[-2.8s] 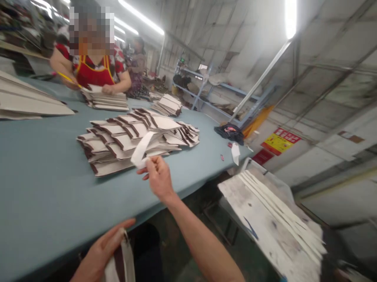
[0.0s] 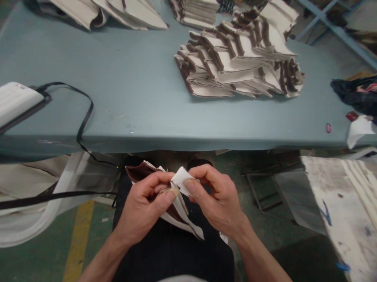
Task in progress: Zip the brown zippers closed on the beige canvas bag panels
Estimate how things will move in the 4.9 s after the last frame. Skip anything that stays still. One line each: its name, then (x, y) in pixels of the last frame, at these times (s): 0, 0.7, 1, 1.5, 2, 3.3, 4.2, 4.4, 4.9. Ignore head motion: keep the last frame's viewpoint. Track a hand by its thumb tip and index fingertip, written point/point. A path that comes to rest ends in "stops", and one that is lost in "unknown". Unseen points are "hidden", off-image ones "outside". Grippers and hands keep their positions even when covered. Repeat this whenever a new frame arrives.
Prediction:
beige canvas bag panel with brown lining: (171, 205) (176, 213) (182, 214) (184, 214) (180, 213) (182, 210) (171, 203) (172, 202) (173, 197)
white fabric strip: (182, 180) (185, 187) (189, 187) (191, 187) (188, 185) (197, 186) (187, 196) (190, 197) (192, 191)
left hand: (177, 190)/(179, 184) (186, 193)/(180, 196) (188, 194)/(184, 196) (190, 193)/(186, 197) (182, 191)/(181, 195) (180, 191)/(184, 195) (174, 198)/(171, 204) (174, 192)/(169, 211) (179, 184)/(179, 198)
right hand: (183, 180)/(183, 187) (186, 188)/(189, 193) (187, 189)/(190, 191) (189, 189)/(190, 192) (182, 186)/(186, 190) (188, 185)/(191, 188) (177, 197)/(184, 200) (179, 197)/(187, 201) (181, 190)/(188, 195)

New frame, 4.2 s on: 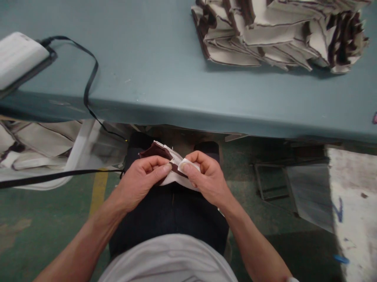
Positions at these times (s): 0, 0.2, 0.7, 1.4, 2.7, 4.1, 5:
beige canvas bag panel with brown lining: (171, 170) (172, 169) (174, 163) (174, 162) (171, 160) stops
white fabric strip: (188, 165) (191, 166) (194, 159) (192, 155) (187, 154) (178, 157) (175, 159)
left hand: (175, 166)/(172, 173) (175, 160)/(169, 177) (181, 151)/(180, 166) (179, 150)/(177, 164) (173, 147)/(176, 155) (169, 155)/(169, 154) (169, 159)/(169, 159)
right hand: (177, 163)/(185, 170) (180, 165)/(187, 170) (182, 156)/(189, 163) (179, 153)/(185, 159) (173, 150)/(184, 159) (169, 148)/(180, 160) (177, 152)/(174, 153)

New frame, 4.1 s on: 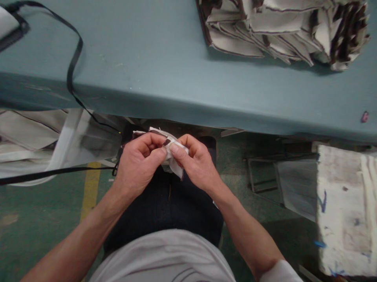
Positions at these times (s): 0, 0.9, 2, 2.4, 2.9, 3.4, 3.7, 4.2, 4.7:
beige canvas bag panel with brown lining: (168, 156) (168, 154) (169, 158) (166, 157) (154, 154) (184, 178) (190, 189) (186, 188) (187, 186)
white fabric strip: (176, 152) (173, 154) (174, 156) (173, 161) (173, 163) (196, 164) (204, 183) (196, 183) (195, 178)
left hand: (166, 150)/(166, 148) (166, 154)/(166, 154) (165, 155)/(166, 157) (166, 159)/(167, 160) (169, 163)/(169, 167) (177, 151)/(177, 151) (189, 163)/(190, 167) (175, 154)/(172, 159) (177, 158)/(181, 156)
right hand: (167, 142)/(178, 155) (175, 147)/(172, 148) (172, 146)/(177, 154) (169, 152)/(172, 157) (172, 148)/(166, 149) (218, 119)/(192, 115) (176, 172)/(204, 158) (174, 163)/(208, 161) (187, 156)/(204, 162)

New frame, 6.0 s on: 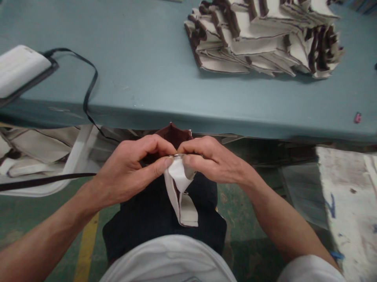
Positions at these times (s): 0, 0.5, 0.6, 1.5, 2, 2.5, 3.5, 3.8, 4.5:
beige canvas bag panel with brown lining: (177, 179) (178, 180) (177, 180) (183, 180) (181, 180) (180, 180) (173, 184) (173, 184) (165, 201)
white fabric strip: (181, 174) (179, 182) (179, 181) (181, 172) (182, 185) (175, 190) (167, 198) (167, 202) (146, 198)
left hand: (171, 159)/(172, 162) (167, 165)/(171, 166) (172, 165)/(168, 167) (177, 156)/(173, 162) (173, 168)/(178, 169) (158, 171)/(175, 176) (167, 183)/(150, 186) (168, 188)/(155, 194) (142, 171)/(135, 180)
right hand: (185, 161)/(189, 169) (180, 170)/(180, 176) (178, 169)/(182, 176) (182, 154)/(192, 165) (183, 173)/(197, 177) (174, 169)/(197, 178) (173, 182)/(172, 190) (169, 185)/(171, 188) (159, 179)/(156, 187)

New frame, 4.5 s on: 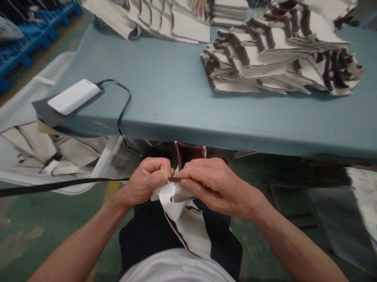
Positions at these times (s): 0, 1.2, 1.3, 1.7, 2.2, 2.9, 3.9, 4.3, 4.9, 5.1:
beige canvas bag panel with brown lining: (186, 204) (173, 179) (172, 179) (168, 176) (186, 194) (190, 204) (214, 203) (262, 199) (235, 204) (219, 198)
white fabric strip: (170, 199) (181, 172) (181, 172) (178, 169) (220, 226) hidden (224, 276) hidden hidden hidden
left hand: (171, 175)/(159, 184) (170, 158)/(154, 175) (169, 155)/(154, 173) (160, 149)/(151, 167) (213, 233)/(196, 254) (245, 260)/outside (213, 225)/(180, 241) (215, 177)/(212, 164) (230, 158)/(224, 171) (215, 154)/(211, 169)
right hand: (182, 183)/(178, 191) (181, 175)/(190, 183) (185, 171)/(200, 185) (194, 176)/(207, 191) (214, 175)/(211, 185) (190, 179)/(185, 184) (242, 166)/(228, 180) unknown

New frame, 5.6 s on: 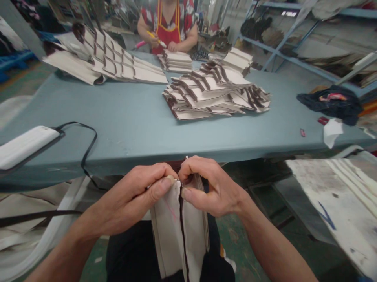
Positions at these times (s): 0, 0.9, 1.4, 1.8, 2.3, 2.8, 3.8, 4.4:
beige canvas bag panel with brown lining: (180, 219) (174, 207) (172, 212) (163, 218) (170, 226) (163, 233) (156, 227) (158, 217)
left hand: (174, 179)/(172, 198) (173, 185)/(167, 196) (166, 182)/(163, 193) (161, 183)/(162, 191) (153, 196)/(169, 194) (152, 195)/(164, 188) (161, 184)/(165, 191) (177, 190)/(151, 202)
right hand: (183, 191)/(188, 191) (174, 182)/(177, 183) (177, 175)/(175, 183) (176, 186)/(178, 191) (171, 194)/(179, 197) (178, 193)/(171, 200) (169, 190)/(175, 197) (164, 192)/(179, 196)

